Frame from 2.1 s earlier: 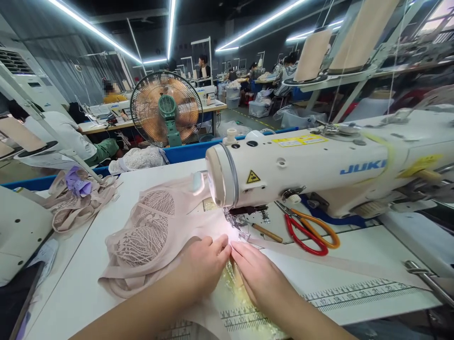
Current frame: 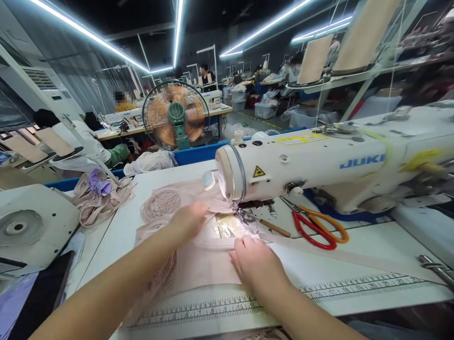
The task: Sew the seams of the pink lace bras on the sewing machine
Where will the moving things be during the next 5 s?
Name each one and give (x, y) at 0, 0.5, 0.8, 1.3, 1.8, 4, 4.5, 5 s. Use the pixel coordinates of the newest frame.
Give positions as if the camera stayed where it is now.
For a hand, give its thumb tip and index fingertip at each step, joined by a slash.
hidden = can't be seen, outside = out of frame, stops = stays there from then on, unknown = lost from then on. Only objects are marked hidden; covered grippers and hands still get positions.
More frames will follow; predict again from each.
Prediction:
pink lace bra: (181, 244) (184, 237) (182, 232) (184, 232) (182, 225) (179, 196) stops
pink lace bra: hidden hidden hidden hidden hidden (329, 324) (265, 305) (203, 286)
left hand: (202, 218)/(204, 219) (226, 217)/(227, 219) (232, 240)/(235, 228) (237, 233)/(237, 225) (233, 224)/(234, 225) outside unknown
right hand: (236, 254)/(236, 254) (226, 275)/(219, 244) (241, 273)/(228, 248) (252, 277)/(242, 251) (249, 269)/(239, 241) unknown

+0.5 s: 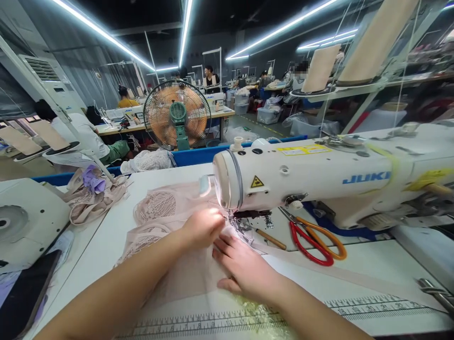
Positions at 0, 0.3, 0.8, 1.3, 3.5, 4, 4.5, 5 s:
pink lace bra: (176, 241) (174, 235) (176, 236) (175, 228) (174, 198) stops
pink lace bra: hidden hidden hidden hidden outside (256, 323) (191, 299) (190, 272)
left hand: (221, 223)/(222, 225) (226, 248)/(229, 235) (231, 240)/(231, 232) (227, 231)/(228, 231) outside unknown
right hand: (217, 285)/(212, 251) (233, 283)/(221, 256) (244, 289)/(236, 260) (241, 279)/(232, 249) unknown

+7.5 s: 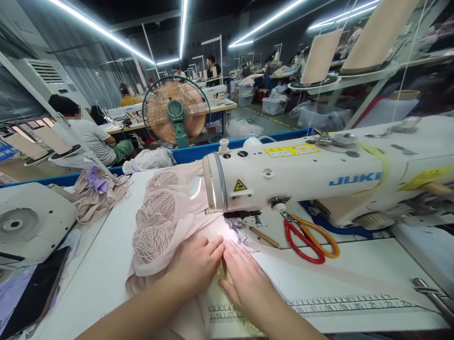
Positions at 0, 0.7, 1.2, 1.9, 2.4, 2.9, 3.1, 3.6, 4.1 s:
pink lace bra: (174, 253) (172, 233) (169, 238) (162, 289) (174, 258) (174, 248) (171, 244) (173, 241) (173, 235)
left hand: (216, 262)/(225, 249) (212, 240)/(218, 231) (208, 230)/(212, 221) (141, 242)/(150, 238) (202, 232)/(210, 226) (210, 222)/(211, 223) (219, 256)/(223, 241) (224, 248)/(222, 232) (224, 246)/(223, 234)
right hand: (224, 276)/(220, 249) (239, 280)/(230, 258) (205, 339)/(201, 315) (249, 290)/(250, 306) (227, 274)/(223, 267) (204, 306)/(196, 259) (205, 300)/(202, 262) (236, 295)/(230, 264) (239, 296)/(232, 263)

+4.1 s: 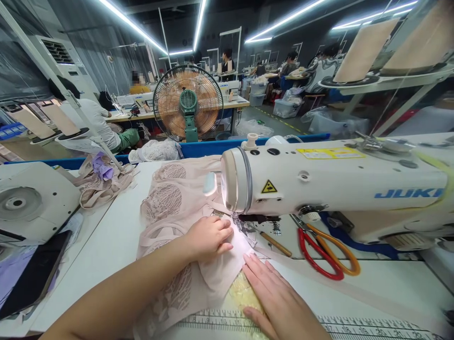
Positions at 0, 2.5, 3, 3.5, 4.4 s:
pink lace bra: (181, 231) (174, 213) stops
pink lace bra: hidden outside outside outside (173, 249)
left hand: (232, 248)/(232, 235) (182, 297)/(187, 269) outside (98, 307)/(129, 300) (237, 266)/(235, 240)

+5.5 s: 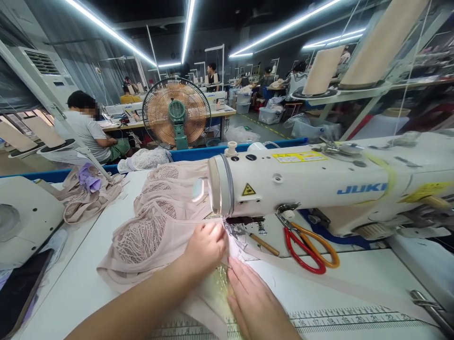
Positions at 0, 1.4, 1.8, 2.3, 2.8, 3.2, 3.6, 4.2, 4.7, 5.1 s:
pink lace bra: (167, 250) (163, 249) (164, 250) (163, 269) (173, 264) (171, 258) (167, 251) (171, 248) stops
left hand: (225, 247)/(223, 243) (211, 239)/(217, 230) (138, 263)/(154, 248) (149, 230)/(154, 226) (187, 225)/(192, 222) (215, 214)/(211, 214) (219, 252)/(224, 245) (222, 249)/(226, 239) (226, 256)/(225, 240) (225, 252)/(222, 241)
right hand: (233, 290)/(226, 270) (215, 298)/(213, 280) (220, 307)/(214, 310) (221, 329)/(216, 327) (239, 254)/(235, 258) (203, 287)/(204, 260) (213, 287)/(207, 256) (239, 295)/(231, 276) (243, 294)/(233, 285) (242, 291)/(233, 279)

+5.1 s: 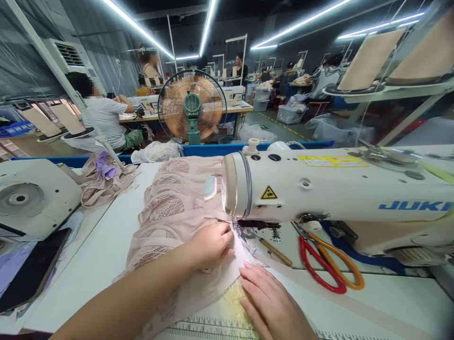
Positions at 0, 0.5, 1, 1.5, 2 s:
left hand: (232, 252)/(230, 242) (231, 253)/(231, 241) (231, 255)/(232, 241) (227, 243)/(228, 235) (229, 271)/(238, 260)
right hand: (248, 296)/(239, 282) (251, 296)/(241, 285) (251, 295)/(242, 284) (244, 293)/(237, 268) (239, 287)/(234, 258)

